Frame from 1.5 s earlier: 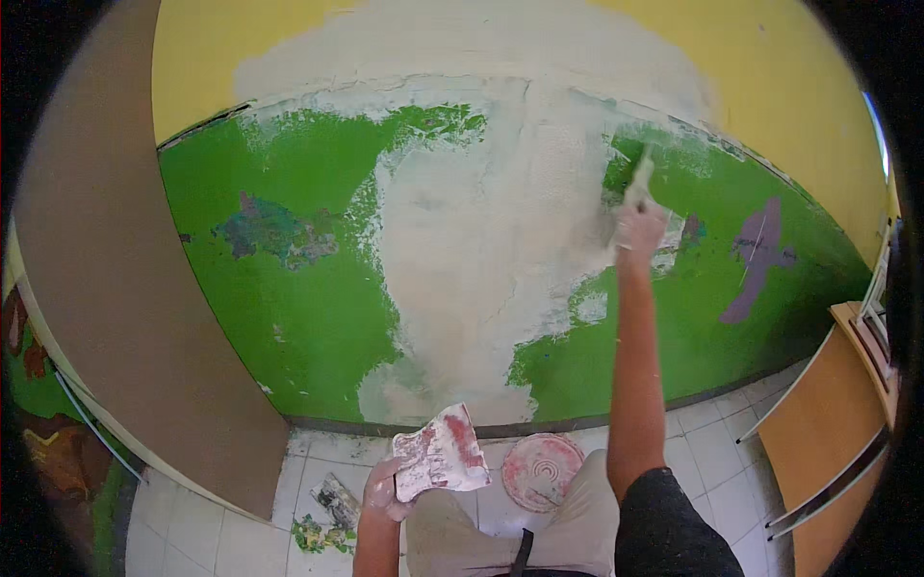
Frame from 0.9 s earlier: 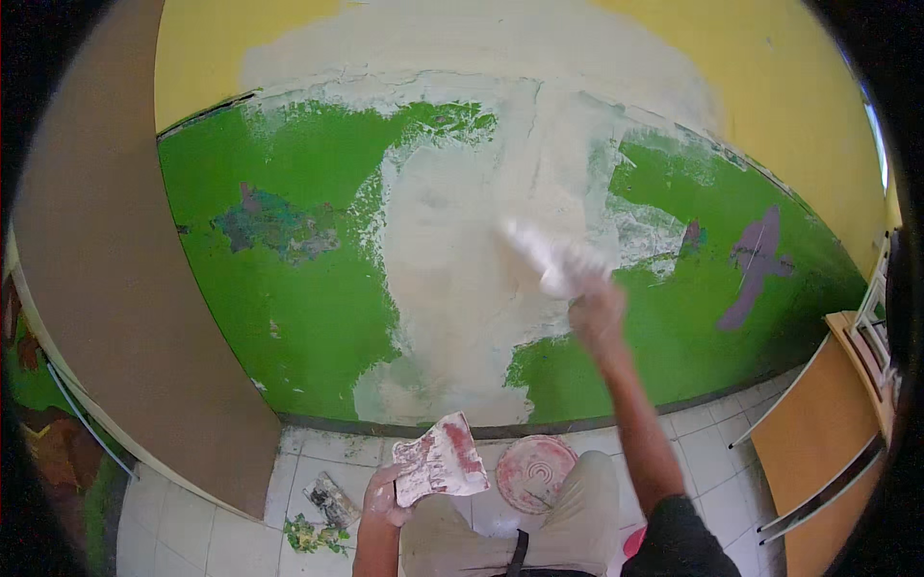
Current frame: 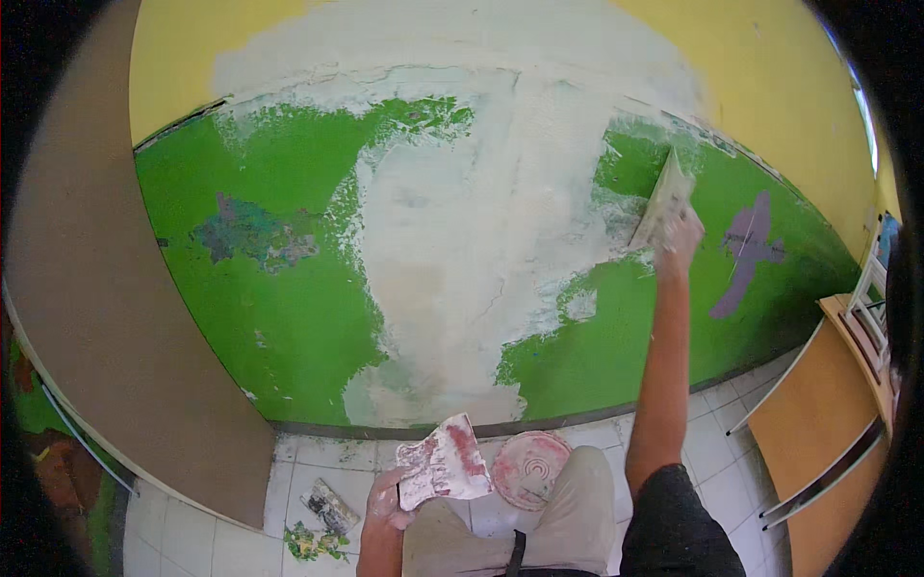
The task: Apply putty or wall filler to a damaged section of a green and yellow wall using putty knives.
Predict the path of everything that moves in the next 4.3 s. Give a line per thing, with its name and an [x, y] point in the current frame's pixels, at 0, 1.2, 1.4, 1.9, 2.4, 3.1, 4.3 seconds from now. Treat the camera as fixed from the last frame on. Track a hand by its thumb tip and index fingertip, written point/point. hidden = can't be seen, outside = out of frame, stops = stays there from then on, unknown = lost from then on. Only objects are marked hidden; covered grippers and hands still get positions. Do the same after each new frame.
smaller red scraper coated in putty: [445, 463] [467, 452] [471, 455] [442, 458] [468, 454] [471, 462] [456, 353]
wide putty-covered triangular scraper: [666, 202] [576, 305] [670, 226] [492, 204] [560, 200] [598, 242] [591, 270]
left hand: [400, 470]/[422, 460] [429, 454]/[447, 444] [432, 457]/[452, 448] [402, 463]/[422, 450] [428, 456]/[448, 447] [431, 463]/[451, 457] [416, 343]/[434, 334]
right hand: [666, 207]/[666, 199] [589, 331]/[574, 313] [675, 249]/[673, 239] [519, 225]/[493, 204] [564, 229]/[550, 208] [581, 251]/[589, 241] [612, 295]/[601, 280]

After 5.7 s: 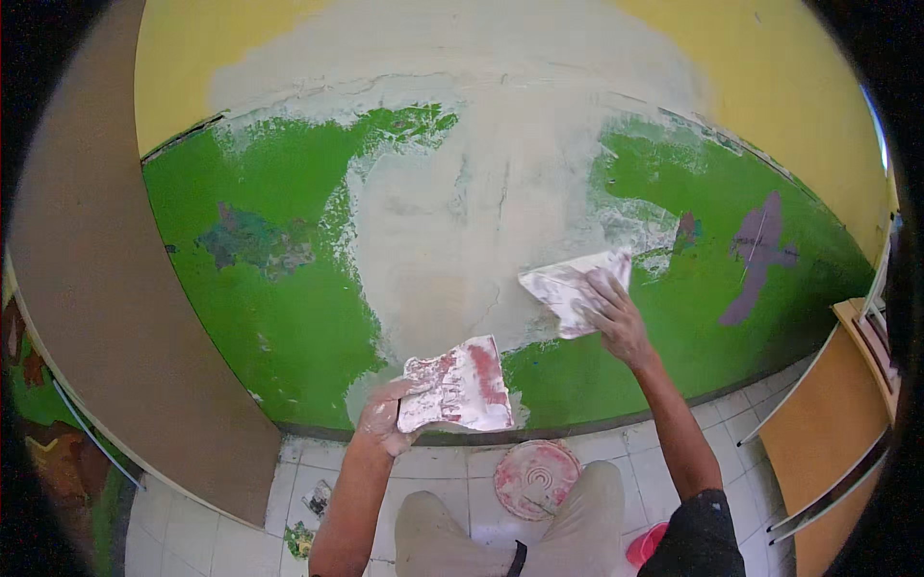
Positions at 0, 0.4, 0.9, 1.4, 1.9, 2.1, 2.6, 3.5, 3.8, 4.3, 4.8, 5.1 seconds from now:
smaller red scraper coated in putty: [458, 388] [455, 392] [456, 394] [448, 402] [445, 413] [448, 416] [441, 415] [449, 411] [444, 413] [467, 411] stops
wide putty-covered triangular scraper: [577, 291] [582, 112] [562, 207] [492, 222] [487, 155] [499, 283] [567, 172] [568, 164] [571, 261] [561, 192] [571, 127] [542, 212]
left hand: [413, 381]/[435, 371] [415, 382]/[436, 372] [416, 386]/[437, 378] [407, 392]/[429, 385] [405, 407]/[428, 395] [407, 410]/[429, 399] [400, 412]/[422, 404] [401, 406]/[429, 397] [404, 408]/[424, 400] [430, 402]/[449, 396] stops
right hand: [605, 315]/[578, 301] [618, 148]/[592, 125] [599, 223]/[566, 204] [513, 245]/[494, 233] [519, 182]/[492, 162] [514, 304]/[491, 292] [559, 222]/[553, 189] [581, 200]/[566, 176] [591, 287]/[574, 271] [577, 220]/[559, 201] [601, 163]/[576, 134] [558, 239]/[540, 219]

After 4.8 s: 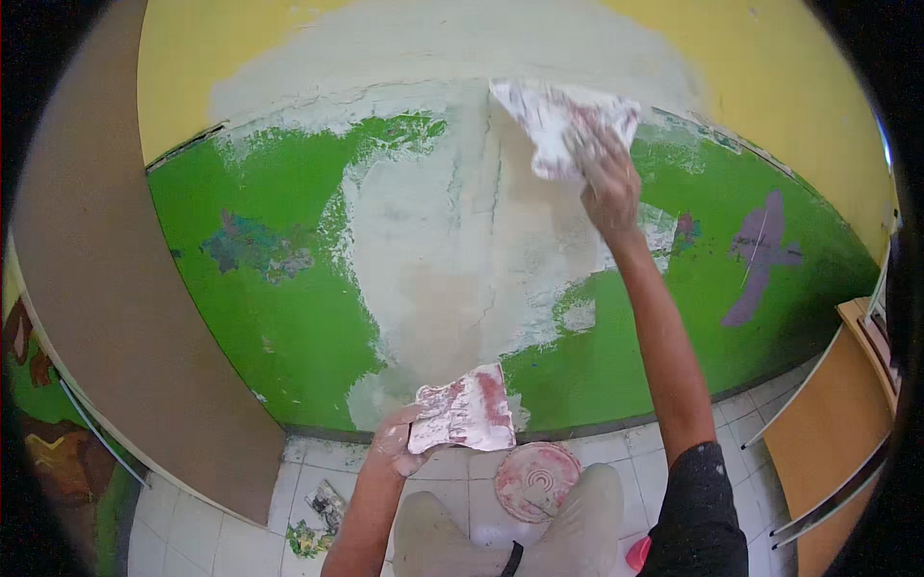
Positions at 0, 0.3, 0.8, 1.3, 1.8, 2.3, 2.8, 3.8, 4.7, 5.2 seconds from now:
smaller red scraper coated in putty: [463, 411] [463, 415] [461, 417] [470, 416] [475, 419] [463, 419] [465, 419] [453, 421] [443, 424] [490, 439]
wide putty-covered triangular scraper: [566, 125] [540, 213] [559, 138] [570, 278] [574, 123] [608, 169] [551, 301] [526, 326] [549, 325] [576, 416]
left hand: [423, 406]/[444, 398] [424, 408]/[447, 403] [421, 409]/[442, 402] [431, 408]/[453, 403] [437, 415]/[461, 406] [428, 414]/[449, 407] [429, 417]/[447, 409] [416, 417]/[436, 411] [407, 422]/[425, 416] [475, 440]/[480, 428]
right hand: [598, 162]/[572, 133] [556, 240]/[537, 220] [592, 167]/[560, 142] [583, 308]/[570, 291] [593, 157]/[574, 132] [629, 204]/[611, 179] [562, 330]/[548, 313] [538, 352]/[525, 338] [558, 354]/[551, 338] [575, 439]/[576, 422]

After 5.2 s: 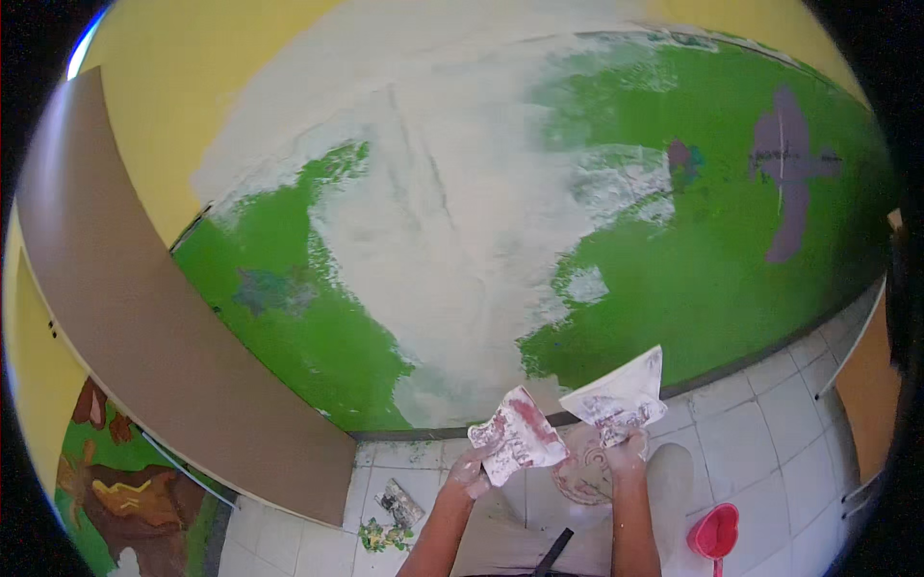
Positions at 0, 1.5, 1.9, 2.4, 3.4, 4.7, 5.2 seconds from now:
smaller red scraper coated in putty: [517, 436] [552, 388] [527, 389] [557, 403] [516, 450] [503, 454] [513, 456]
wide putty-covered triangular scraper: [621, 397] [635, 404] [650, 381] [596, 426] [556, 60] [419, 227] [510, 137]
left hand: [497, 439]/[507, 425] [533, 397]/[538, 377] [512, 397]/[511, 381] [541, 421]/[542, 403] [508, 458]/[511, 445] [492, 459]/[497, 449] [504, 461]/[506, 448]
right hand: [621, 423]/[622, 404] [630, 408]/[622, 397] [658, 406]/[658, 398] [603, 423]/[604, 417] [582, 112]/[576, 80] [443, 261]/[414, 227] [534, 156]/[503, 141]

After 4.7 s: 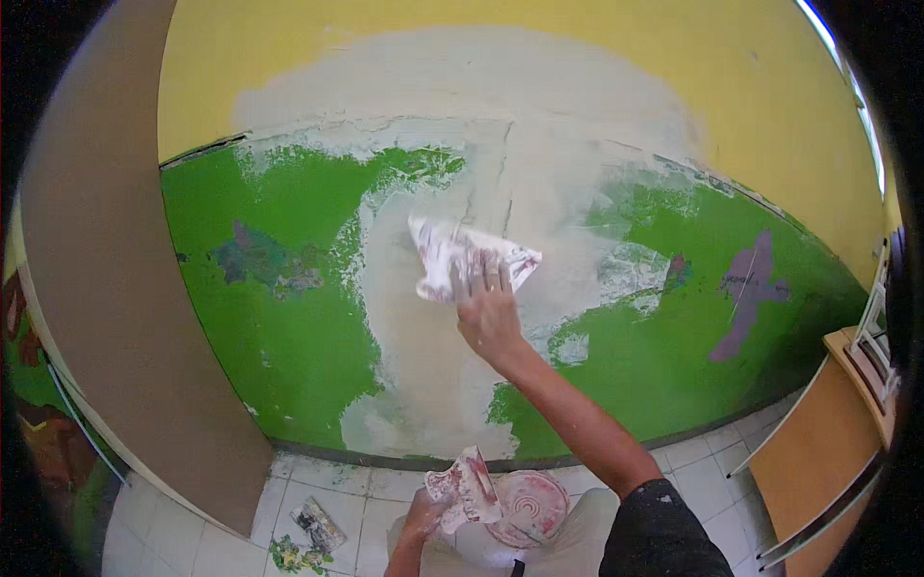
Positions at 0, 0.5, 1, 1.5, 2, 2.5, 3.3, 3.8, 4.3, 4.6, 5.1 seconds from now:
smaller red scraper coated in putty: [465, 490] [476, 493] [469, 499] [466, 496] [468, 501] [464, 503] [470, 499] stops
wide putty-covered triangular scraper: [468, 260] [566, 210] [677, 237] [495, 296] [557, 175] [570, 321] [569, 390] [596, 225] [703, 226] [591, 209] [634, 193]
right hand: [478, 298]/[465, 258] [579, 233]/[560, 211] [667, 249]/[678, 232] [503, 328]/[486, 300] [580, 208]/[552, 178] [580, 347]/[567, 332] [577, 412]/[568, 394] [595, 256]/[587, 229] [704, 231]/[697, 233] [588, 255]/[585, 230] [636, 240]/[628, 208]

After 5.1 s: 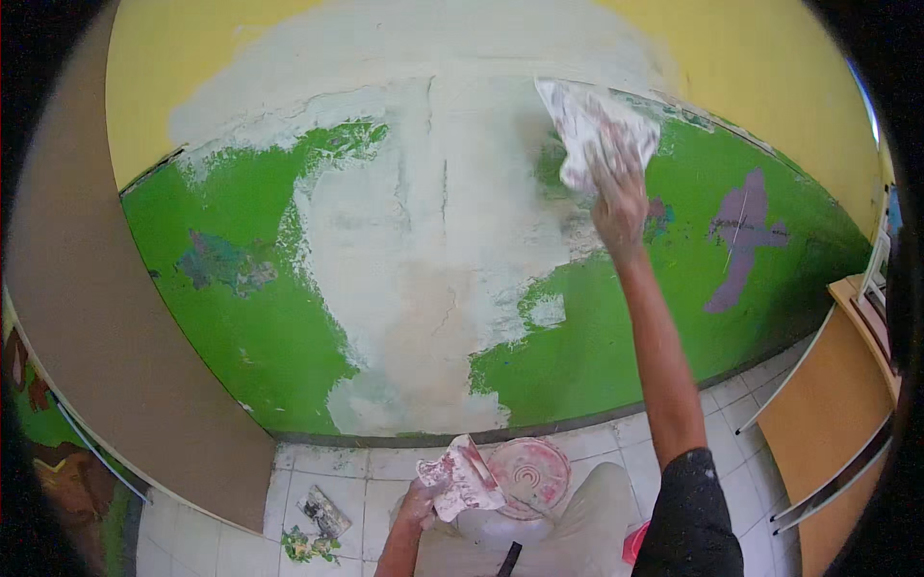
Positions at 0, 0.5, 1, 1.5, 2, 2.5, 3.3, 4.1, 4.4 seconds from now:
wide putty-covered triangular scraper: [596, 131] [645, 213] [546, 195] [620, 109] [538, 283] [480, 100] [627, 141] [685, 179] [562, 129]
right hand: [606, 185]/[590, 149] [651, 253]/[648, 232] [567, 238]/[547, 211] [628, 133]/[624, 138] [557, 302]/[536, 296] [506, 141]/[504, 125] [653, 188]/[631, 159] [687, 186]/[682, 186] [587, 181]/[568, 143]

